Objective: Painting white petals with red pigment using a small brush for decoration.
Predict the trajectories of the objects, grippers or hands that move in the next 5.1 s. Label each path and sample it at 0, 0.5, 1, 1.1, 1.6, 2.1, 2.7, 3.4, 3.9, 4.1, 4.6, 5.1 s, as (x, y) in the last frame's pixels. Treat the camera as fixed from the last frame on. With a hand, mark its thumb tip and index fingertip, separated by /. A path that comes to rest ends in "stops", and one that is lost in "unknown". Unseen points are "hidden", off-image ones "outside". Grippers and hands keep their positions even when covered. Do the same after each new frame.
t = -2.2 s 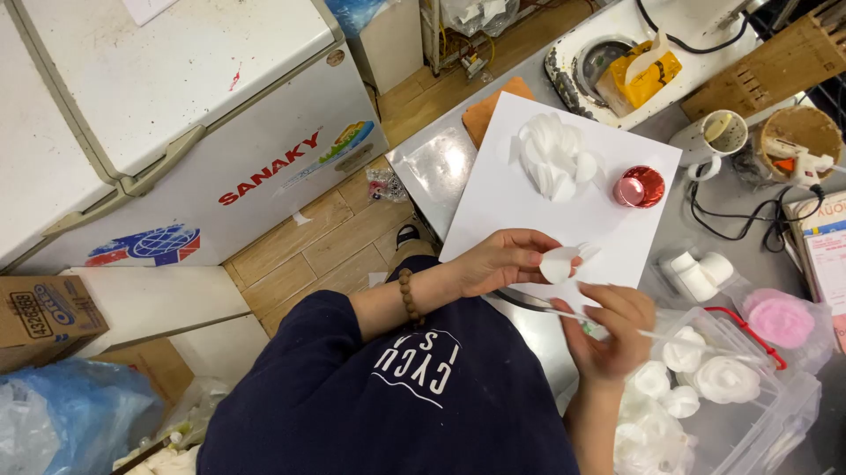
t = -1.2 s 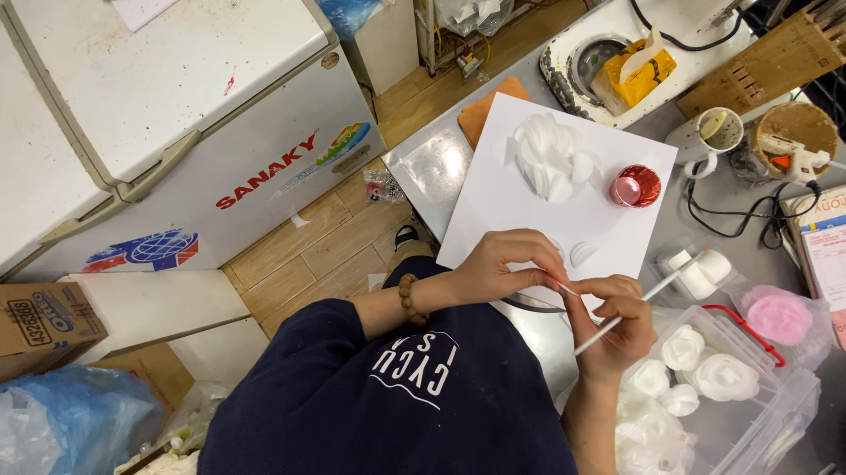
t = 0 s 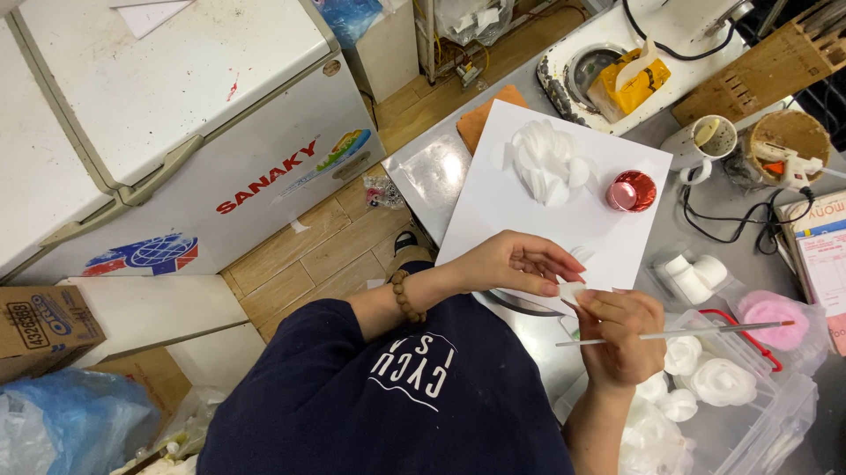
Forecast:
thin white paintbrush: (674, 334) (673, 329) (664, 322) (644, 312) (619, 311) (663, 360) (651, 333) (657, 337) (715, 321) (668, 216) (665, 215) (643, 317)
white petal: (571, 293) (566, 293) (559, 278) (564, 282) (568, 272) (558, 269) (560, 281) (558, 276) (545, 262) (541, 259) (531, 252) (542, 255)
left hand: (554, 293)/(578, 269) (546, 297)/(573, 255) (537, 272)/(558, 245) (542, 281)/(560, 248) (545, 285)/(554, 246) (535, 265)/(562, 238) (536, 282)/(560, 251) (540, 290)/(564, 255) (529, 274)/(551, 243) (523, 273)/(544, 241) (513, 264)/(533, 233) (525, 267)/(546, 234)
right hand: (571, 290)/(597, 323) (565, 291)/(595, 322) (576, 327)/(611, 314) (565, 327)/(596, 302) (558, 326)/(578, 300) (669, 379)/(662, 343) (657, 336)/(636, 314) (658, 338)/(632, 317) (695, 283)/(673, 284) (670, 203)/(655, 201) (668, 204)/(652, 206) (657, 331)/(623, 297)

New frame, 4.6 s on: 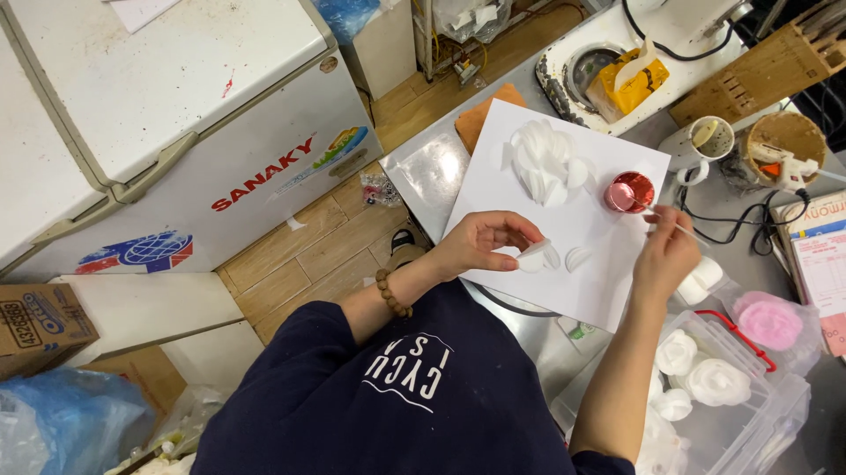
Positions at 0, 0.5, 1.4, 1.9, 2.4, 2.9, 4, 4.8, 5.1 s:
thin white paintbrush: (668, 219) (646, 324) (648, 273) (571, 249) (591, 246) (579, 251) (622, 275) (635, 293) (623, 293)
white petal: (533, 256) (545, 259) (537, 254) (529, 249) (530, 244) (531, 246) (564, 271) (574, 267) (572, 268)
left hand: (515, 268)/(535, 237) (527, 271)/(548, 238) (519, 265)/(541, 234) (512, 257)/(534, 229) (513, 248)/(534, 225) (515, 251)/(536, 226) (538, 290)/(560, 259) (559, 268)/(571, 259) (567, 270)/(572, 254)
right hand: (671, 208)/(654, 210) (661, 339)/(626, 303) (649, 276)/(644, 268) (552, 258)/(559, 249) (552, 264)/(573, 244) (538, 261)/(566, 248) (548, 292)/(600, 279) (551, 278)/(594, 287) (541, 283)/(595, 281)

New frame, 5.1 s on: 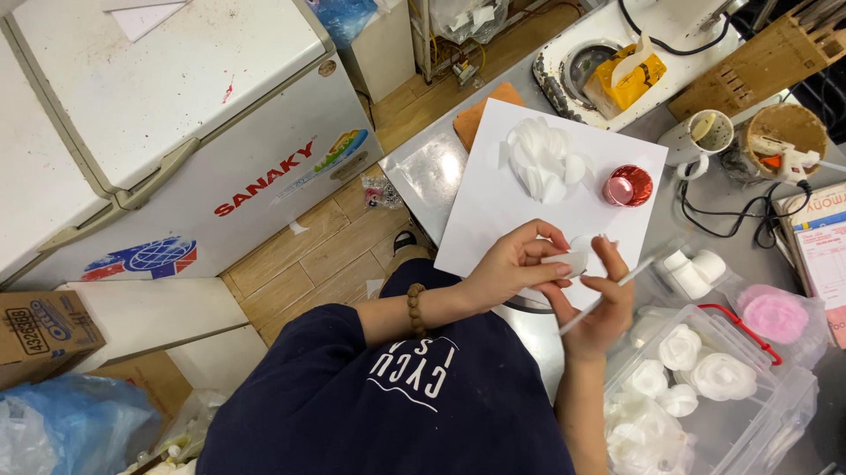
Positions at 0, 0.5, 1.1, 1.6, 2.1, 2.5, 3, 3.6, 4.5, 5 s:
thin white paintbrush: (616, 288) (606, 278) (651, 211) (678, 288) (652, 323) (648, 325) (690, 306) (665, 210) (641, 333) (656, 314)
white petal: (566, 264) (558, 238) (523, 238) (537, 243) (558, 271) (556, 271) (551, 262) (538, 256) (553, 264) (553, 268)
left hand: (561, 267)/(565, 251) (549, 238)/(561, 229) (515, 233)/(527, 226) (525, 239)/(541, 231) (547, 258)/(567, 257) (546, 259)/(567, 255) (540, 252)/(560, 247) (527, 248)/(544, 242) (545, 257)/(567, 249) (546, 258)/(568, 252)
right hand: (536, 280)/(588, 277) (559, 255)/(577, 273) (650, 187)/(644, 202) (667, 269)/(661, 274) (647, 315)/(639, 297) (641, 314)/(631, 297) (675, 285)/(679, 287) (655, 197)/(650, 200) (631, 326)/(620, 304) (655, 309)/(640, 295)

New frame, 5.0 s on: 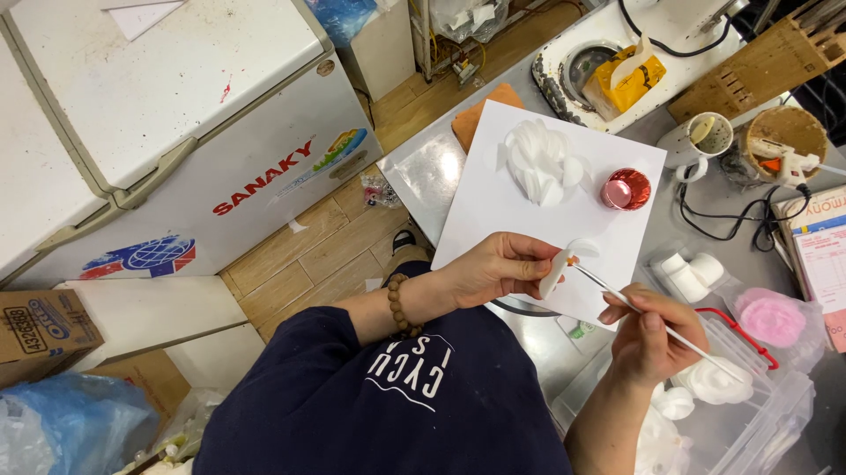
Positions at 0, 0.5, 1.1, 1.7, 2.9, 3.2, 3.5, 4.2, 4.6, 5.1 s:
thin white paintbrush: (656, 321) (666, 287) (603, 270) (579, 229) (549, 201) (549, 201) (537, 204) (546, 213) (542, 215) (547, 207)
white petal: (553, 272) (552, 271) (575, 268) (543, 211) (509, 172) (507, 180) (491, 178) (508, 188) stops
white square board: (549, 212) (549, 212) (549, 212) (530, 205) (517, 179) stops
left hand: (545, 263)/(567, 256) (542, 262)/(564, 256) (486, 165)/(508, 161) (479, 152)/(480, 139) (487, 169)/(489, 167) (489, 176)/(497, 164) (492, 165)/(504, 152) (493, 179)/(510, 163) (495, 178)/(514, 150) (475, 193)/(502, 158)
right hand: (655, 315)/(640, 300) (660, 320)/(647, 297) (586, 267)/(586, 261) (555, 210)/(565, 216) (516, 179)/(531, 188) (519, 182)/(535, 190) (507, 186)/(524, 196) (511, 197)/(537, 205) (505, 197)/(530, 209) (517, 200)/(544, 209)

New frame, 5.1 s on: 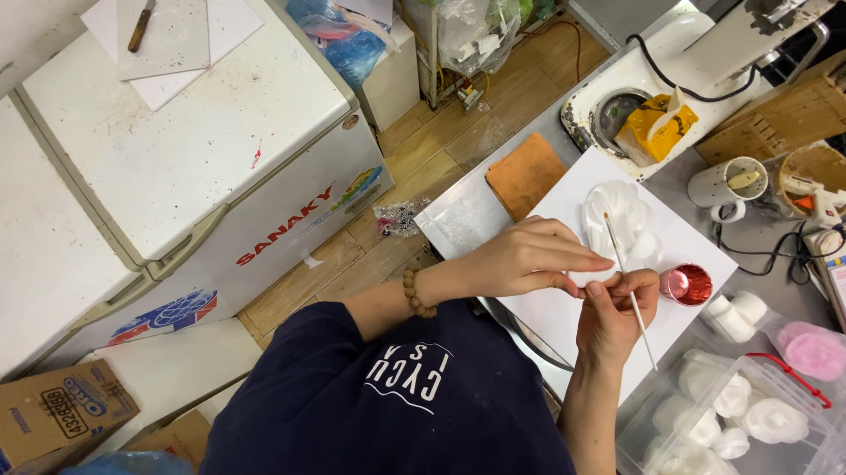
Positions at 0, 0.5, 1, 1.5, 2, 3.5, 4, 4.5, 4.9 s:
white petal: (591, 276) (574, 272) (591, 273) (593, 276) (587, 277) (584, 278) (580, 289) (581, 290) (587, 280)
left hand: (573, 295)/(606, 266) (552, 295)/(584, 257) (569, 287)/(590, 263) (568, 285)/(581, 266) (566, 292)/(578, 266) (566, 293)/(563, 247) (561, 314)/(592, 269) (553, 307)/(583, 269) (560, 295)/(584, 257)
right hand: (597, 283)/(624, 290) (580, 277)/(611, 278) (589, 279)/(619, 280) (596, 279)/(627, 280) (596, 281)/(628, 277) (593, 285)/(628, 276) (595, 299)/(610, 281) (597, 308)/(610, 302) (599, 300)/(619, 298)

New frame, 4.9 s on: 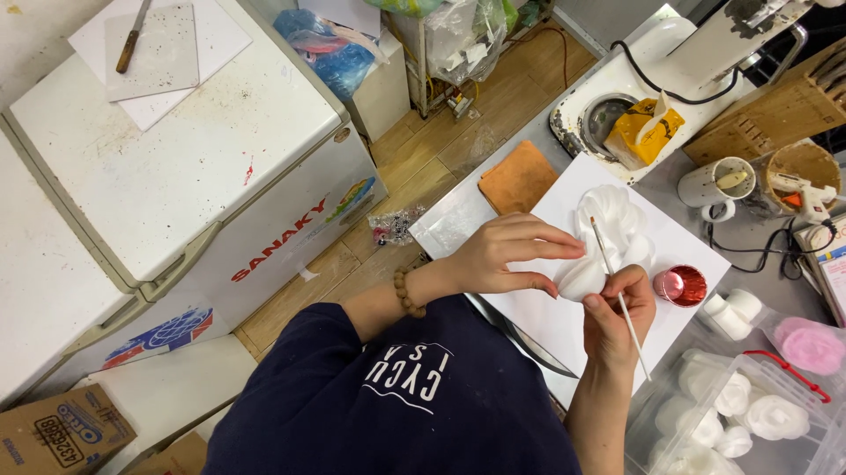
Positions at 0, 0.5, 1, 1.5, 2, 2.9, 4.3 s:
thin white paintbrush: (620, 298) (633, 310) (731, 358) (777, 416) (718, 377) (634, 338) (751, 312)
white petal: (580, 278) (592, 299) (628, 306) (591, 304) stops
white petal: hidden hidden hidden hidden (587, 244) (589, 278) (590, 297)
left hand: (553, 294)/(574, 255) (582, 322)/(616, 287) (619, 331)/(657, 283) (594, 298)/(622, 265) (580, 262)/(584, 228) (575, 299)/(595, 252) (575, 325)/(575, 273)
right hand: (592, 297)/(612, 295) (595, 307)/(623, 305) (726, 360)/(708, 333) (779, 378)/(771, 385) (732, 337)/(711, 335) (595, 295)/(606, 290) (748, 297)/(724, 296)

